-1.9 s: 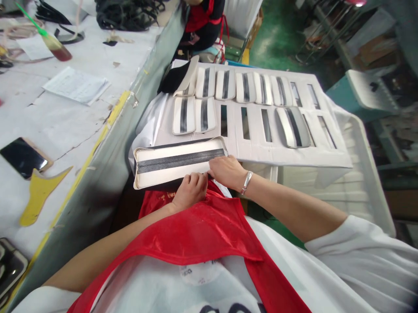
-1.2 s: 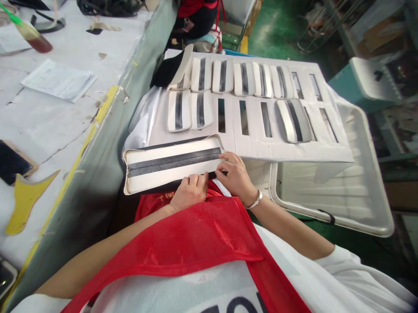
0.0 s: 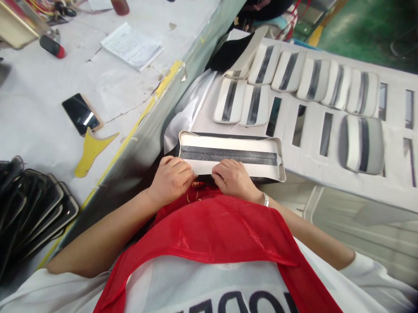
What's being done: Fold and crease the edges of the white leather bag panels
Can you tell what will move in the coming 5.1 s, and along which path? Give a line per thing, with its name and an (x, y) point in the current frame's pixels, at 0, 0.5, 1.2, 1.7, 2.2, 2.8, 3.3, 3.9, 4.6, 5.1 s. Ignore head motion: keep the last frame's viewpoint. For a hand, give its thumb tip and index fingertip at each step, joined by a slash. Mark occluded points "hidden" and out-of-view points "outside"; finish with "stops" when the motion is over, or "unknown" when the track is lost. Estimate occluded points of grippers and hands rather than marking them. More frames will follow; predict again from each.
black bag with white zippered panel: (231, 156) (229, 155) (229, 155) (223, 155) (237, 157) (243, 160) (261, 152) (231, 165) (236, 148) (236, 154)
yellow forked plastic tool: (91, 150) (91, 150) (91, 150) (91, 150) (91, 150) (93, 145) (235, 169) (306, 171) (294, 161) (321, 161)
left hand: (194, 176)/(190, 178) (192, 172)/(190, 176) (189, 172)/(189, 179) (193, 174)/(189, 181) (188, 171)/(181, 147) (100, 147)/(87, 142) unknown
right hand: (214, 174)/(215, 176) (217, 176)/(217, 166) (216, 192)/(210, 174) (201, 194)/(196, 173) (226, 198)/(226, 171) (214, 178)/(210, 158) (256, 180)/(224, 171) (298, 167)/(293, 170) (284, 164)/(285, 161) (317, 151)/(307, 165)

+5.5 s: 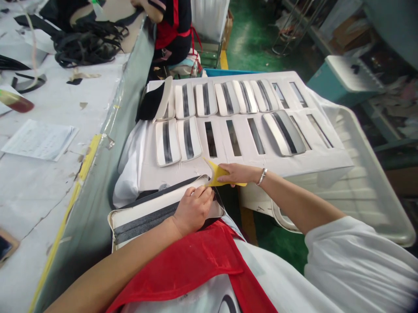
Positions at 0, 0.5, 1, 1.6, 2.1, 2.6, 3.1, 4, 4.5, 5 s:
black bag with white zippered panel: (165, 214) (164, 212) (165, 208) (170, 214) (173, 214) (175, 216) (177, 215) (175, 213) (169, 220) (166, 218)
yellow forked plastic tool: (223, 177) (216, 174) (215, 172) (214, 172) (214, 176) (218, 185) (225, 193) (258, 225) (241, 224) (238, 223)
left hand: (209, 203)/(215, 193) (211, 202)/(214, 195) (200, 194)/(208, 185) (202, 171)/(204, 178) (202, 176)/(201, 184) (206, 180)/(209, 179) (210, 186)/(205, 174) (209, 180)/(201, 186) (213, 210)/(218, 189) (216, 228)/(217, 195)
right hand: (216, 181)/(220, 178) (207, 166)/(213, 171) (201, 164)/(209, 168) (199, 166)/(206, 169) (198, 170)/(206, 174) (207, 178)/(209, 178) (213, 186)/(212, 184) (250, 222)/(242, 217) (232, 225)/(230, 220) (225, 221)/(225, 220)

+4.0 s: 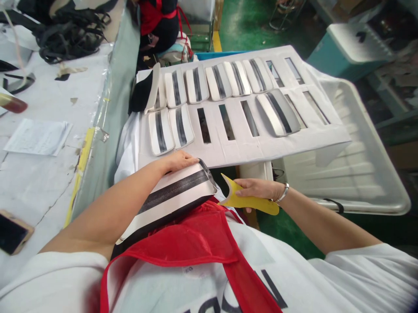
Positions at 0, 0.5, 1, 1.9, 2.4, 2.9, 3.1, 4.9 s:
black bag with white zippered panel: (168, 193) (162, 197) (159, 196) (159, 196) (159, 197) (157, 197) (157, 195) (164, 190)
yellow forked plastic tool: (245, 197) (230, 197) (227, 197) (225, 192) (224, 192) (216, 191) (212, 189) (205, 214)
left hand: (199, 161)/(193, 168) (203, 187)/(208, 169) (206, 203)/(207, 174) (210, 203)/(207, 172) (209, 194)/(208, 171) (206, 195)/(208, 173) (210, 190)/(209, 169) (221, 178)/(216, 168)
right hand: (237, 194)/(231, 192) (220, 197)/(220, 196) (214, 194)/(215, 196) (213, 191)/(217, 193) (213, 191)/(217, 194) (208, 190)/(208, 197) (204, 190)/(205, 197) (191, 224)/(193, 226)

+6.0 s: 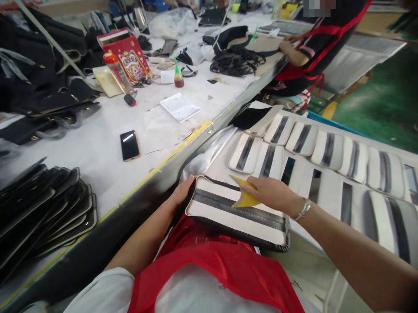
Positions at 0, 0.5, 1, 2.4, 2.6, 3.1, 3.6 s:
yellow forked plastic tool: (251, 194) (222, 194) (221, 195) (226, 193) (240, 180) (230, 177) (226, 187)
left hand: (194, 175)/(203, 180) (201, 177)/(194, 182) (202, 175)/(193, 181) unknown
right hand: (245, 187)/(250, 189) (210, 186)/(221, 187) (210, 187)/(221, 186) (211, 187)/(223, 187) (221, 177)/(234, 178) (210, 166)/(222, 171) (212, 177)/(222, 184)

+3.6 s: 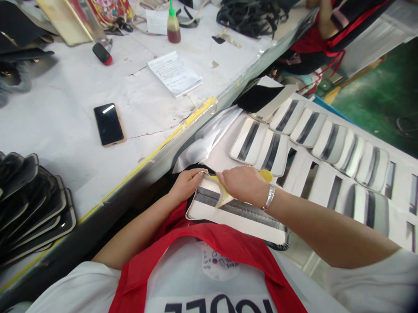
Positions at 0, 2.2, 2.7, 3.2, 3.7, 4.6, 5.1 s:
black bag with white zippered panel: (238, 209) hidden (244, 207) (242, 205) (242, 210) (240, 210) (241, 222)
yellow forked plastic tool: (234, 187) (209, 163) (215, 167) (223, 174) (231, 179) (242, 249) (204, 256)
right hand: (218, 176)/(227, 181) (191, 170)/(200, 167) (194, 171)/(204, 171) (199, 173)/(212, 176) (209, 176)/(221, 179) (229, 244)/(224, 235) (201, 241)/(193, 239)

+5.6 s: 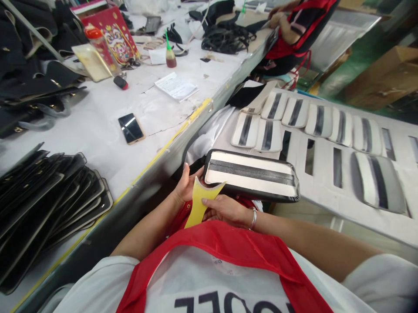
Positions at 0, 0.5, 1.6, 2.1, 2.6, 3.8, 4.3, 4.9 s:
yellow forked plastic tool: (200, 202) (200, 193) (203, 188) (211, 193) (218, 199) (212, 134) (206, 138) (197, 144)
left hand: (188, 163)/(211, 167) (197, 161)/(214, 166) (210, 158)/(216, 168) (225, 167)/(229, 151) (213, 151)/(208, 141) (209, 166)/(213, 161) (207, 169)/(210, 164) (207, 167)/(209, 166)
right hand: (200, 200)/(199, 207) (198, 190)/(195, 194) (205, 185)/(202, 193) unknown

